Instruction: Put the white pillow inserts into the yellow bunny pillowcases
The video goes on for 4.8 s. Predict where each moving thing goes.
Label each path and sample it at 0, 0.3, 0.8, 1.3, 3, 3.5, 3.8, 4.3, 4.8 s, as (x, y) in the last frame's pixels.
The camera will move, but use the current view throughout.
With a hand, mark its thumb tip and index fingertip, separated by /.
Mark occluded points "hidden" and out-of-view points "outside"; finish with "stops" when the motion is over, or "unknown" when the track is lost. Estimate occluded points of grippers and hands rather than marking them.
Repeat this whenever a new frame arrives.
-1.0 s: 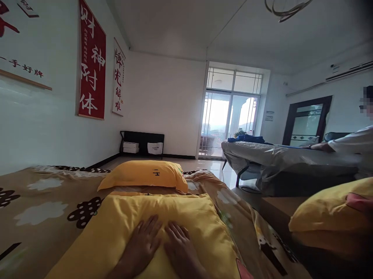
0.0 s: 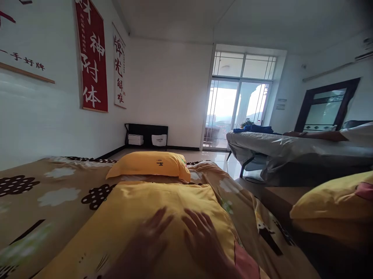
yellow bunny pillow: (156, 228) (158, 222) (162, 223) (159, 226) (156, 222) (156, 222) (156, 222) (163, 218) (161, 217)
left hand: (165, 223)/(166, 201) (118, 167)/(111, 149) (130, 207)/(131, 199) (121, 207)/(123, 201) unknown
right hand: (193, 178)/(190, 167) (230, 160)/(238, 148) (200, 213)/(200, 205) (224, 223)/(223, 214) unknown

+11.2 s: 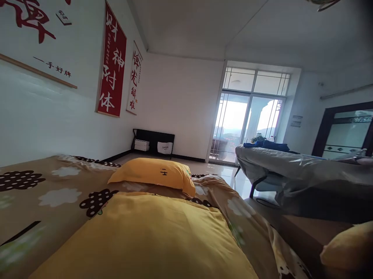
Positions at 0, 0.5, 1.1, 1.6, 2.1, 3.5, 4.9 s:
yellow bunny pillow: (154, 236) (154, 236) (162, 231) stops

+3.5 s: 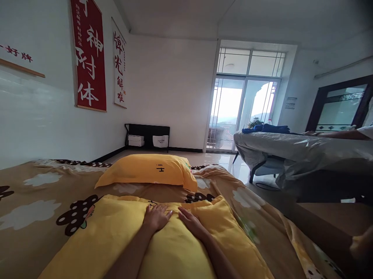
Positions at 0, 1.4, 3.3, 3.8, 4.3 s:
right hand: (179, 213)/(177, 208) (178, 212)/(177, 207) (216, 214)/(219, 209) (219, 215)/(220, 209) (239, 248)/(229, 234)

